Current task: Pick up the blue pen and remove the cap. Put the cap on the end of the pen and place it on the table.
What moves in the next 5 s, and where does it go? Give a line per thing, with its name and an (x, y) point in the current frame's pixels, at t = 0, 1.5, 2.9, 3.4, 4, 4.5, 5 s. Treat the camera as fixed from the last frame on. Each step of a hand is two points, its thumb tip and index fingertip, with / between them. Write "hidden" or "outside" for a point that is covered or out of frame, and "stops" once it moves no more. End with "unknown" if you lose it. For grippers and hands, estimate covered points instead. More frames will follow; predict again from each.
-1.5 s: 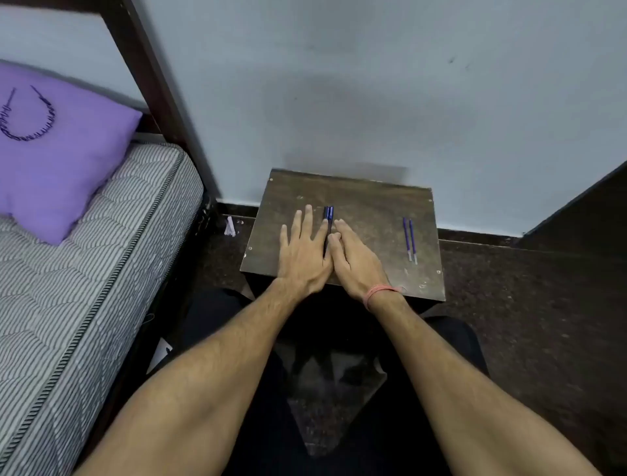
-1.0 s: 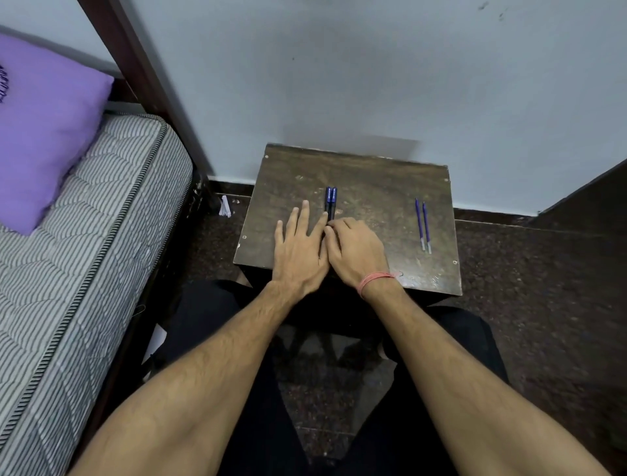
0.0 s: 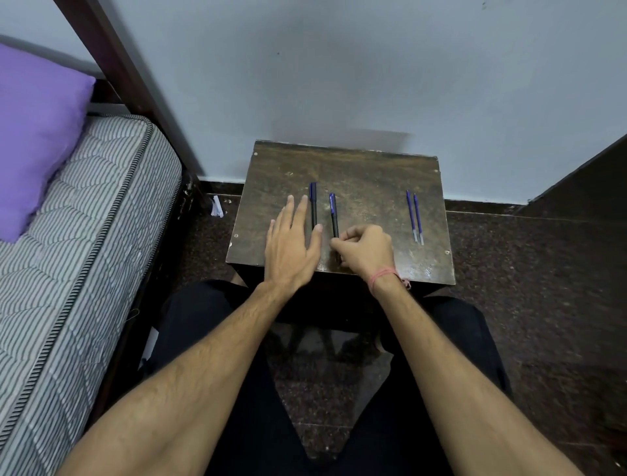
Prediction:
dark blue pen: (334, 219) (328, 249) (321, 236) (327, 241) (330, 262) (323, 261) (322, 261)
dark blue pen cap: (332, 203) (345, 219) (350, 219) stops
blue-tipped pen grip section: hidden (334, 238) (323, 223) (329, 222) (335, 243) (327, 241) (325, 242)
left hand: (318, 225)/(302, 196) (337, 239)/(324, 281) (324, 238)/(326, 234) (332, 243)/(340, 238) (331, 261)/(342, 272) (325, 261)/(335, 262) (323, 261)/(333, 264)
right hand: (333, 243)/(337, 247) (347, 213)/(334, 216) (344, 218)/(353, 220) (331, 226)/(330, 229) (330, 247)/(321, 252) (322, 248)/(327, 247) (322, 250)/(326, 244)

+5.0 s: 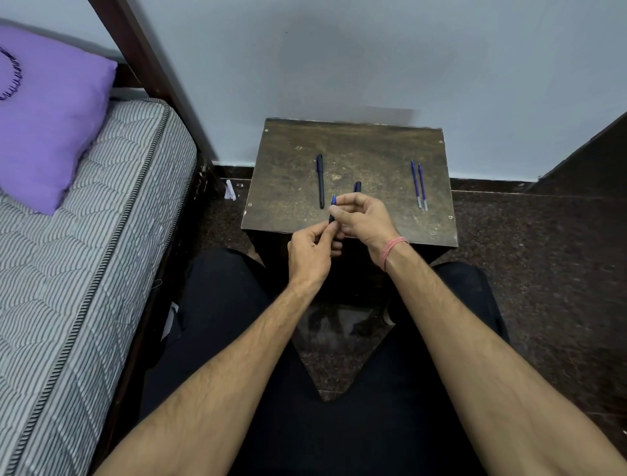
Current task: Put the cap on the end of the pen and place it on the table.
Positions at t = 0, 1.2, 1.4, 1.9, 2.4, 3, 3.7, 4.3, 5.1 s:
dark blue pen: (330, 222) (328, 219) (327, 219) (328, 217) (328, 220) (329, 217) (326, 214) (322, 211) (334, 228)
blue-tipped pen grip section: (333, 205) (331, 201) (330, 200) (332, 197) (335, 188) (339, 187) (341, 187) (339, 190) (334, 198)
thin blue ink refill: hidden hidden hidden hidden (331, 210) (333, 206) (330, 200) (325, 197) (336, 214)
left hand: (332, 223)/(341, 227) (327, 219)/(339, 223) (329, 219)/(340, 221) (331, 216)/(341, 218) (331, 219)/(338, 218) (329, 213)/(330, 213) (324, 210)/(327, 212) (321, 207)/(322, 208) (334, 221)/(334, 224)
right hand: (330, 212)/(334, 207) (321, 207)/(330, 203) (326, 207)/(324, 199) (335, 204)/(325, 194) (328, 194)/(330, 183) (333, 194)/(336, 189) (336, 191)/(348, 184) (336, 191)/(344, 188) (337, 204)/(339, 205)

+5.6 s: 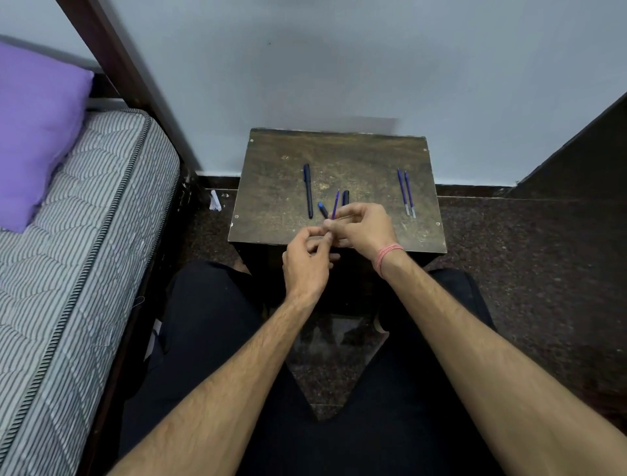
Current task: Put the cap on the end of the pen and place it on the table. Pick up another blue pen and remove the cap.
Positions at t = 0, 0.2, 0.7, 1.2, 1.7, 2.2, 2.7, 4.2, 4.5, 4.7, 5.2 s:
dark blue pen: (328, 238) (331, 238) (310, 229) (303, 229) (302, 230) (306, 229) (335, 218) (328, 222) stops
thin blue ink refill: (334, 212) (338, 209) (292, 175) (273, 191) stops
thin blue ink refill: (403, 191) (403, 191) (403, 191) (403, 191) (403, 191) (403, 191) (402, 187) (346, 180) (340, 180) (340, 182) (335, 203)
left hand: (328, 232)/(329, 234) (329, 231)/(330, 235) (308, 225)/(302, 230) (309, 230)/(297, 235) (305, 232)/(297, 235) (307, 233)/(303, 232) (338, 223)/(332, 215) (334, 228)/(328, 217) stops
right hand: (328, 225)/(332, 222) (332, 216)/(335, 214) (289, 179)/(297, 176) (267, 195)/(274, 192) (268, 191)/(274, 190) (275, 180)/(283, 188) (400, 192)/(403, 191) (345, 198)/(344, 193) (338, 202)/(338, 198) (337, 203)/(337, 201) (331, 198)/(335, 195)

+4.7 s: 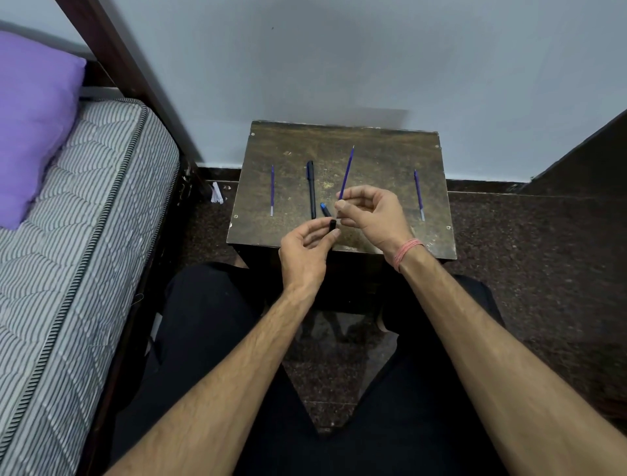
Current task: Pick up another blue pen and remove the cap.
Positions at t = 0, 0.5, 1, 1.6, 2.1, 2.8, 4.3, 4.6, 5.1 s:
dark blue pen: (332, 226) (333, 227) (332, 226) (317, 224) (322, 225) (328, 226) (327, 226) (328, 225) (327, 220)
blue-tipped pen grip section: (325, 210) (325, 210) (325, 210) (325, 209) (341, 195) (339, 183) (332, 205) stops
thin blue ink refill: (345, 182) (340, 204) (336, 208) (317, 209) (322, 208) (332, 207) hidden hidden hidden
left hand: (338, 232)/(331, 221) (340, 233)/(332, 223) (339, 231)/(331, 220) (321, 225)/(315, 216) (327, 229)/(322, 219) (331, 232)/(328, 221) (329, 231)/(330, 222) (332, 232)/(326, 223) (331, 228)/(326, 217)
right hand: (341, 206)/(341, 203) (335, 201)/(339, 198) (342, 196)/(341, 193) (321, 211)/(329, 209) (342, 198)/(335, 201) (340, 186)/(334, 188) (334, 210)/(333, 208) (332, 210)/(328, 208) (323, 205)/(333, 208)

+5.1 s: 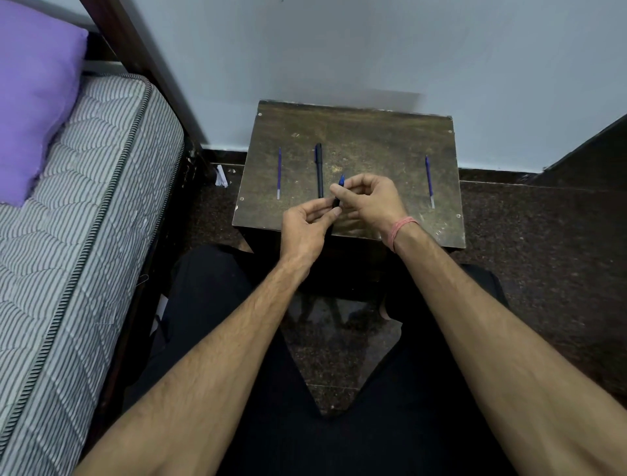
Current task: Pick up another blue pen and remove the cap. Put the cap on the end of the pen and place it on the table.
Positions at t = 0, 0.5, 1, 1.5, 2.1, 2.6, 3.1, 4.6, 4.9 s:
dark blue pen cap: (361, 178) (361, 178) (361, 178) (361, 178) hidden hidden (359, 191) (348, 162) (351, 159)
right hand: (332, 188)/(342, 192) (333, 191)/(346, 189) (331, 188)/(338, 182) (341, 193)/(333, 187) (330, 193)/(338, 191) (333, 194)/(337, 190) (361, 177)/(360, 179) (344, 172)/(350, 160) (348, 168)/(350, 153)

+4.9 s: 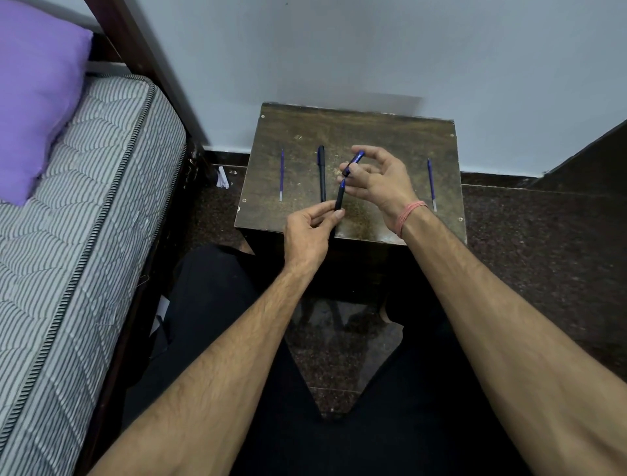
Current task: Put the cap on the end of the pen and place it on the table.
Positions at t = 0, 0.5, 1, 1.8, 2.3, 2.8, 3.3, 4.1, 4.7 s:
dark blue pen: (338, 203) (336, 201) (336, 205) (334, 198) (342, 183) (344, 170) stops
dark blue pen: (322, 175) (322, 175) (322, 175) (322, 175) (322, 175) (322, 175) (322, 175) (310, 189) (330, 212)
dark blue pen cap: (354, 162) (339, 177) (338, 192) (336, 181) (346, 163) (343, 153) stops
left hand: (341, 214)/(334, 204) (339, 214)/(333, 204) (339, 214)/(335, 204) (337, 213)/(334, 203) (340, 211)/(336, 202) (343, 214)/(335, 202) (336, 215)/(327, 203) (311, 198)/(314, 199) (328, 216)/(345, 234)
right hand: (351, 170)/(353, 156) (344, 186)/(335, 170) (340, 177)/(335, 183) (335, 200)/(334, 197) (340, 201)/(344, 196) (344, 178)/(347, 174) (332, 174)/(347, 174) (311, 203)/(326, 219) (331, 206)/(332, 209)

